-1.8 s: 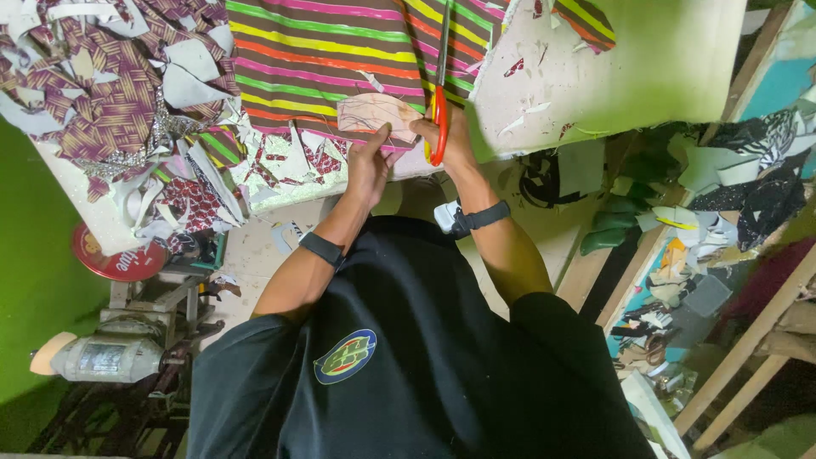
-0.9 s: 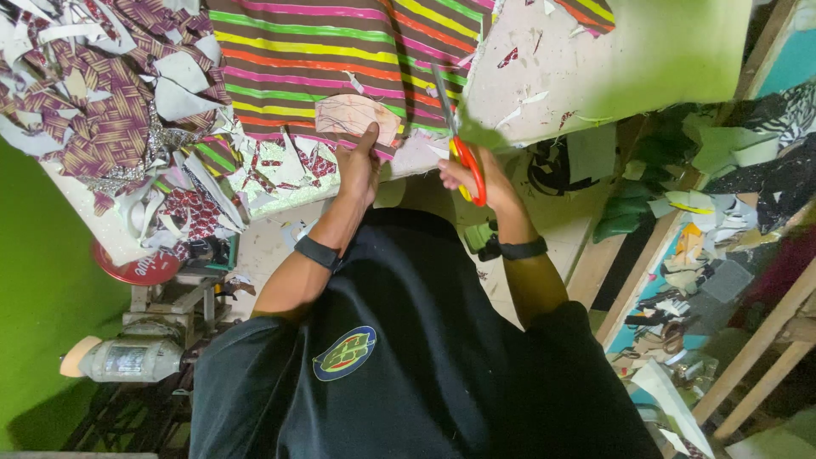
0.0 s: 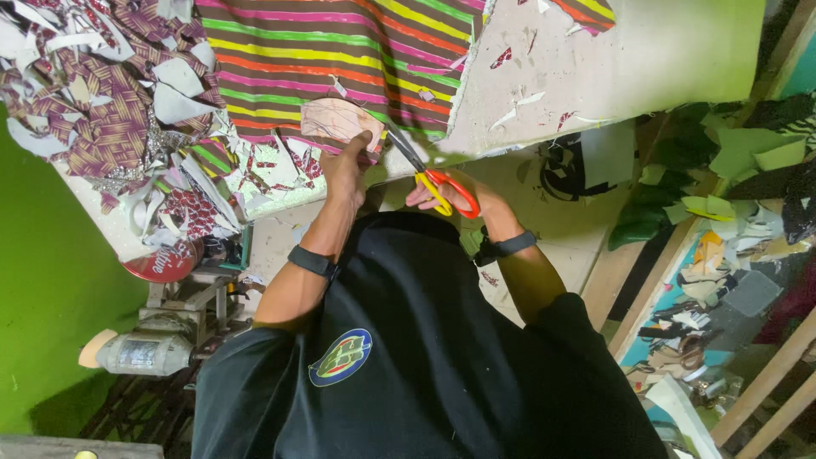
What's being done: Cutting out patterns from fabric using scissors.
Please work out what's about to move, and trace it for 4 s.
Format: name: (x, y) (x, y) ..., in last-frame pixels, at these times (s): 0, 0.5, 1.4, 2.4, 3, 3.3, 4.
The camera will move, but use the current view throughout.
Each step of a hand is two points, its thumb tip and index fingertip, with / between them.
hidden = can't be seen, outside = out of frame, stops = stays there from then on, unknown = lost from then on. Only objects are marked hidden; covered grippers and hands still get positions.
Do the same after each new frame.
orange and yellow scissors: (425, 172) (413, 167) (411, 167) (428, 148) (437, 129) (436, 127) (431, 121)
multicolored striped fabric sheet: (334, 61) (330, 65) (327, 68) (340, 65) (348, 53) stops
left hand: (367, 132)/(354, 123) (365, 133)/(352, 123) (357, 137)/(342, 124) (369, 135)/(353, 122) (379, 136)/(366, 125) (385, 134)/(371, 125) (386, 130)/(375, 122)
right hand: (445, 190)/(417, 188) (413, 184)/(412, 190) (425, 186)/(415, 190) (429, 167)/(444, 167) (442, 151)/(453, 147) (447, 151)/(457, 146) (439, 147)/(451, 138)

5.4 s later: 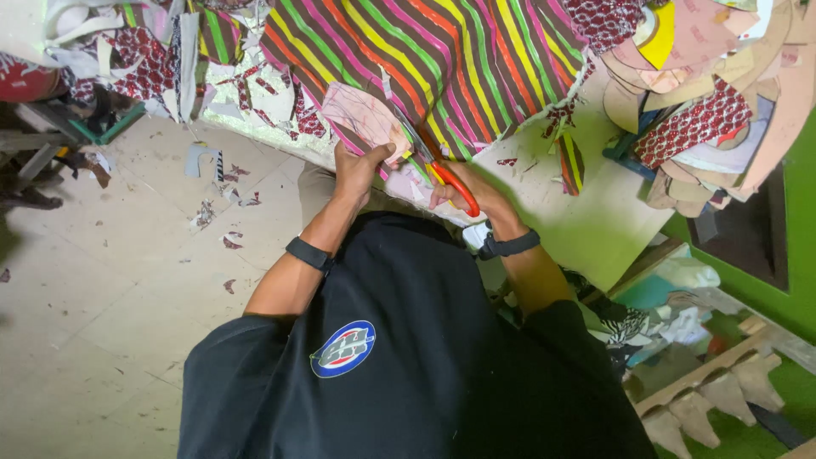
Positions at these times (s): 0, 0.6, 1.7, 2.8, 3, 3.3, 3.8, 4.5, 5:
orange and yellow scissors: (431, 162) (427, 156) (425, 150) (423, 154) (423, 154) (425, 155) (427, 154) (427, 147) (421, 145)
pink paper pattern template: (365, 117) (364, 117) (363, 121) (361, 119) (364, 122) (362, 124) (357, 128) stops
right hand: (430, 192)/(438, 187) (432, 190)/(433, 181) (434, 183)/(429, 175) (423, 179)/(429, 176) (422, 183)/(429, 179) (427, 187)/(426, 178) (431, 180)/(428, 176) (439, 170)/(442, 173) (431, 175)/(433, 169)

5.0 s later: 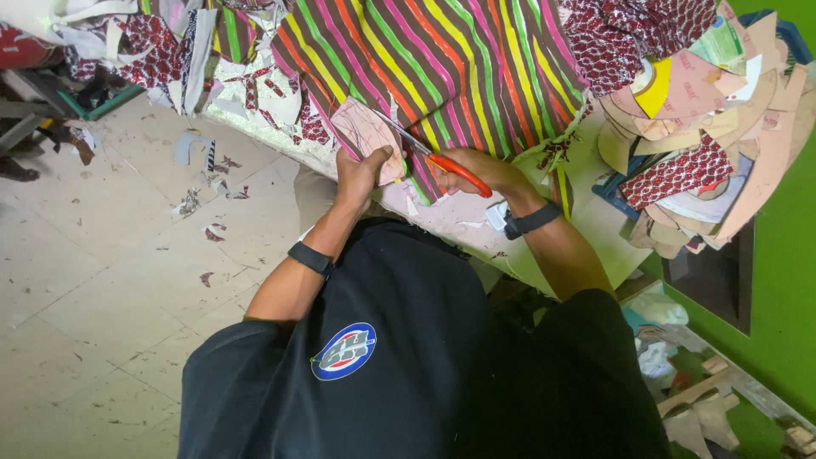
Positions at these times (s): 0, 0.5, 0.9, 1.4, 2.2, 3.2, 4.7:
orange and yellow scissors: (430, 156) (428, 154) (425, 153) (423, 151) (425, 146) (428, 140) (423, 134)
multicolored striped fabric sheet: (432, 73) (434, 73) (433, 73) (435, 74) (443, 73) (453, 74) (459, 67)
right hand: (436, 186)/(438, 180) (430, 180)/(433, 176) (423, 178)/(430, 178) (423, 176)/(433, 175) (429, 170)/(424, 169) (448, 172)/(421, 158) (436, 173)/(421, 156)

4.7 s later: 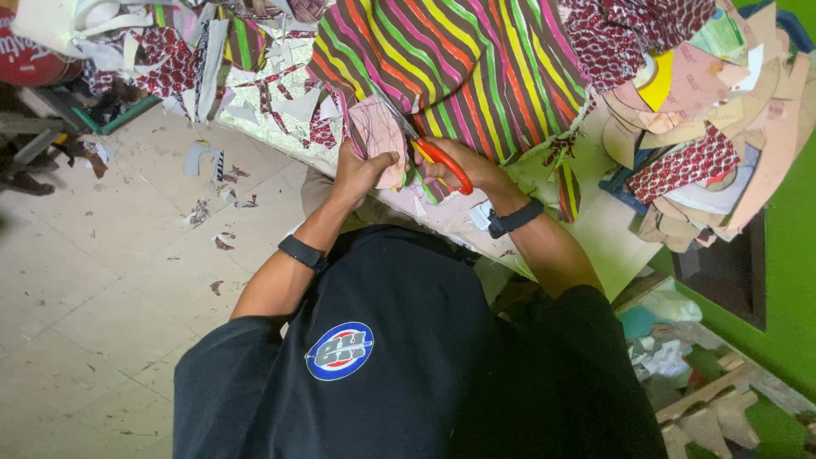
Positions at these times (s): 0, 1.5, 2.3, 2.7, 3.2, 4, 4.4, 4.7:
pink paper pattern template: (379, 140) (374, 149) (369, 156) stops
left hand: (394, 158)/(391, 139) (374, 135)/(372, 117) (371, 132)/(367, 116) (374, 132)/(369, 116) (375, 133)/(370, 121) stops
right hand: (433, 179)/(418, 163) (416, 177)/(418, 175) (428, 182)/(414, 178) (427, 180)/(411, 176) (433, 182)/(413, 177) (419, 190)/(418, 180) (426, 195)/(414, 175) (431, 181)/(413, 177)

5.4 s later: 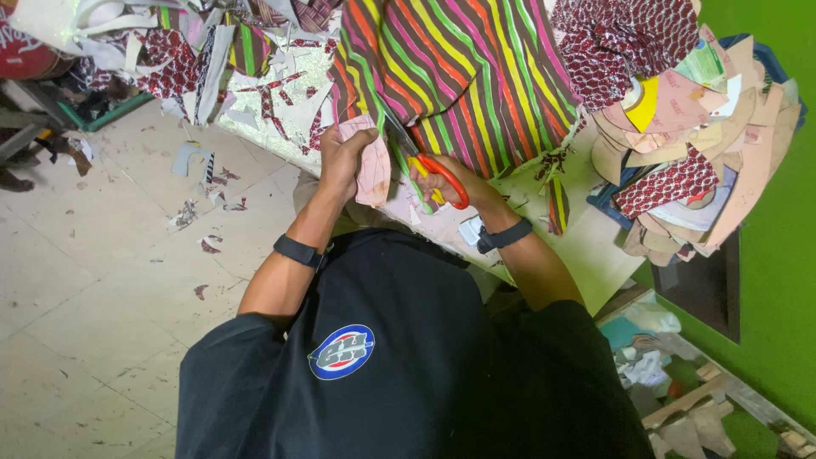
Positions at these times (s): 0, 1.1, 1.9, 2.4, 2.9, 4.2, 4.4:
orange and yellow scissors: (417, 154) (412, 151) (440, 156) (439, 131) (436, 133) (432, 141) (438, 142)
pink paper pattern template: (367, 159) (368, 162) (361, 168) (371, 179) stops
left hand: (373, 134)/(373, 123) (375, 136)/(376, 128) (371, 146)/(364, 123) (385, 156)/(384, 143) (382, 156)/(385, 150) (390, 152)/(391, 146) (388, 139)/(381, 123)
right hand: (433, 180)/(412, 179) (421, 175)/(417, 178) (463, 171)/(445, 181) (461, 147)/(462, 157) (458, 144)/(466, 153) (465, 155)/(444, 165) (473, 156)/(455, 165)

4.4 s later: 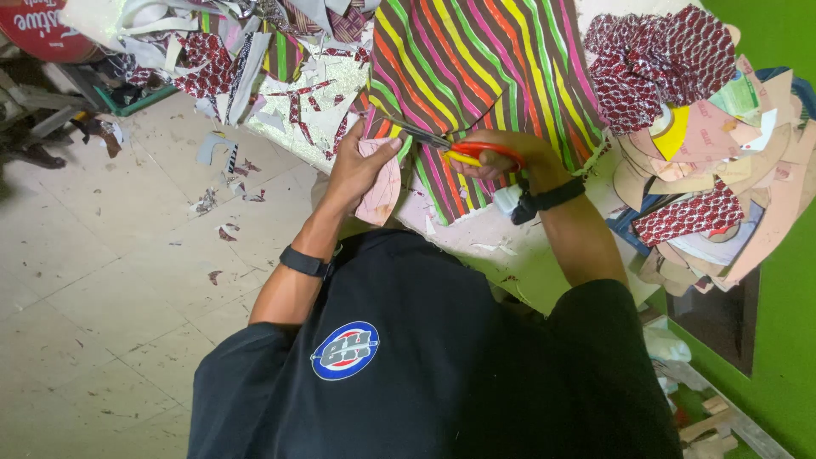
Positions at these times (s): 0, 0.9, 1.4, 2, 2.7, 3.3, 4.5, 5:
orange and yellow scissors: (450, 147) (452, 170) (453, 183) (455, 187) (447, 199) (451, 204) (441, 190) (444, 193)
pink paper pattern template: (379, 181) (380, 177) (363, 180) (369, 177) (361, 179) (363, 180) (371, 184) (367, 192)
multicolored striped fabric sheet: (482, 88) (478, 87) (471, 83) (485, 91) (489, 99) (491, 103) (482, 96) (484, 93)
left hand: (400, 142)/(395, 126) (399, 142)/(372, 93) (397, 166)/(399, 147) (400, 166)/(400, 150) (389, 173)/(402, 149) (395, 176)/(409, 157) (404, 161)/(402, 143) (401, 167)/(406, 152)
right hand: (484, 161)/(467, 170) (489, 198)/(457, 192) (500, 206)/(456, 204) (513, 202)/(448, 213) (497, 220)/(451, 225) (497, 227)/(447, 229) (470, 225)/(435, 212) (485, 224)/(425, 216)

